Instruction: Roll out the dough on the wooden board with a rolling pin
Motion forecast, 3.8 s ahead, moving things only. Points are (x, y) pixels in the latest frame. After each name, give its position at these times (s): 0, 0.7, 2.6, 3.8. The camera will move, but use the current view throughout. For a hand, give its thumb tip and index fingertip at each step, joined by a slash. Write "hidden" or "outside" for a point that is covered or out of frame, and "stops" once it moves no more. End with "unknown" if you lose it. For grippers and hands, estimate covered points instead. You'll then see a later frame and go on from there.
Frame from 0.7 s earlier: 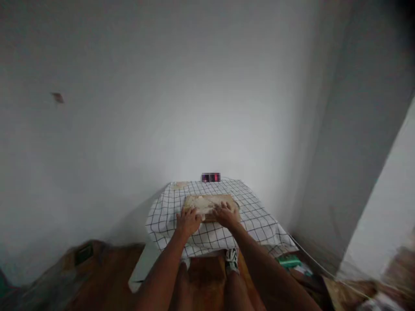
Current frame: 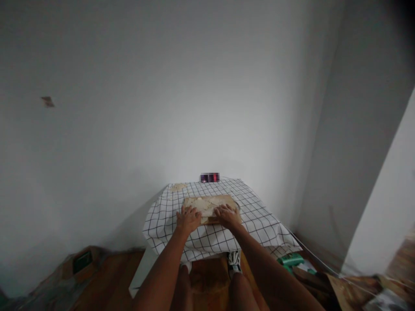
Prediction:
light wooden rolling pin: (207, 219) (208, 207) stops
left hand: (200, 214)/(197, 211) (201, 198)/(196, 194) unknown
right hand: (215, 210)/(214, 210) (216, 198)/(216, 195) (212, 194)/(213, 195) (214, 197)/(214, 197)

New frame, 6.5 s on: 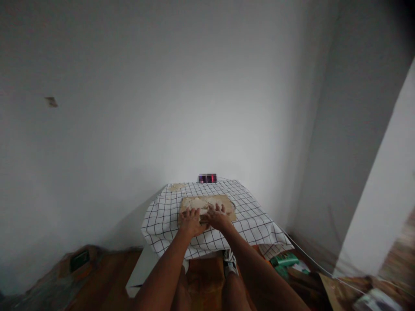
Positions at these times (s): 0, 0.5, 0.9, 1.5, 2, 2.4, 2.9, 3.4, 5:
light wooden rolling pin: (204, 213) (203, 215) (204, 207) (205, 200) (205, 200) (206, 203) (203, 210) (205, 220) (202, 206)
left hand: (208, 225)/(201, 210) (205, 217)/(200, 208) (203, 202)/(201, 197) (203, 187)/(202, 188) (203, 188)/(202, 189) (202, 197)/(201, 196) (201, 214)/(201, 205) (201, 226)/(201, 213) unknown
right hand: (205, 221)/(203, 215) (207, 213)/(208, 207) (207, 202)/(207, 199) (207, 185)/(209, 187) (207, 189)/(210, 189) (211, 197)/(211, 198) (211, 207)/(210, 206) (213, 215)/(212, 210) (207, 198)/(209, 203)

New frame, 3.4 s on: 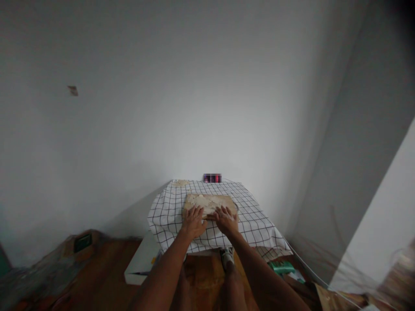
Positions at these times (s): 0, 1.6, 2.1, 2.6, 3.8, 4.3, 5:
light wooden rolling pin: (208, 217) (206, 203) stops
right hand: (216, 213)/(215, 208) (211, 196)/(212, 201) (216, 191)/(217, 200) (220, 189)/(218, 199) (232, 187)/(229, 190) (246, 191)/(230, 186) (249, 194)/(236, 187)

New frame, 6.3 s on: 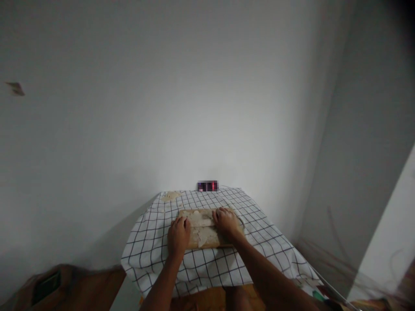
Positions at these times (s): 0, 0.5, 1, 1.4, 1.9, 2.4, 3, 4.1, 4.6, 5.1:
light wooden rolling pin: (203, 223) (206, 223) (207, 214) (207, 211) (208, 214) (206, 226) (203, 225) (200, 215) (202, 220) (201, 225)
left hand: (186, 220)/(188, 222) (198, 224)/(200, 215) (204, 205)/(201, 205) (203, 198)/(200, 199) (201, 210)/(201, 210) (199, 231)/(201, 224) (195, 225)/(196, 218) (194, 199)/(191, 199) (194, 213)/(194, 212) (195, 226)/(196, 219)
right hand: (214, 212)/(215, 217) (215, 214)/(217, 217) (214, 200)/(217, 205) (213, 199)/(216, 201) (217, 210)/(216, 211) unknown

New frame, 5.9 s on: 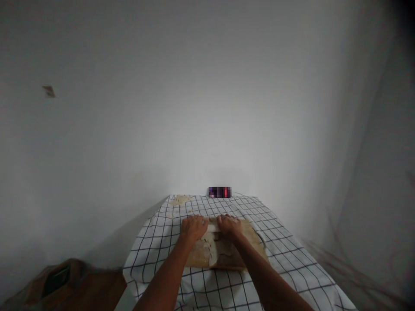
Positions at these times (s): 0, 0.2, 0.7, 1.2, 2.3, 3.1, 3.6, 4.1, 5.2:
light wooden rolling pin: (212, 228) (212, 226) (212, 228) (216, 239) (219, 222) (220, 226) (222, 236) (221, 249) (218, 228)
left hand: (205, 219)/(204, 223) (205, 218)/(204, 223) (206, 224)/(206, 223) (212, 246)/(213, 236) (213, 204)/(209, 208) unknown
right hand: (221, 220)/(220, 222) (221, 218)/(220, 221) (222, 222)/(220, 224) (228, 234)/(226, 234) unknown

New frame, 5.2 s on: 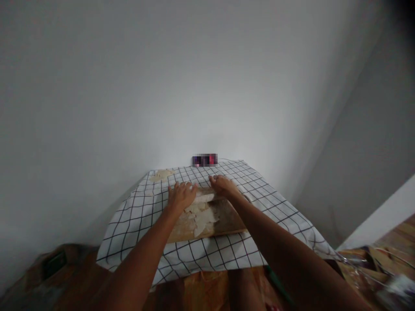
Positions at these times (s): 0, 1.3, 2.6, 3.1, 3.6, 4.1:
light wooden rolling pin: (203, 199) (204, 207) (194, 194) (194, 193) (195, 196) (196, 202)
left hand: (196, 186)/(192, 188) (195, 202)/(195, 198) (187, 182)/(185, 181) (187, 179)/(184, 182) (188, 186)/(185, 188) (185, 201)/(186, 195)

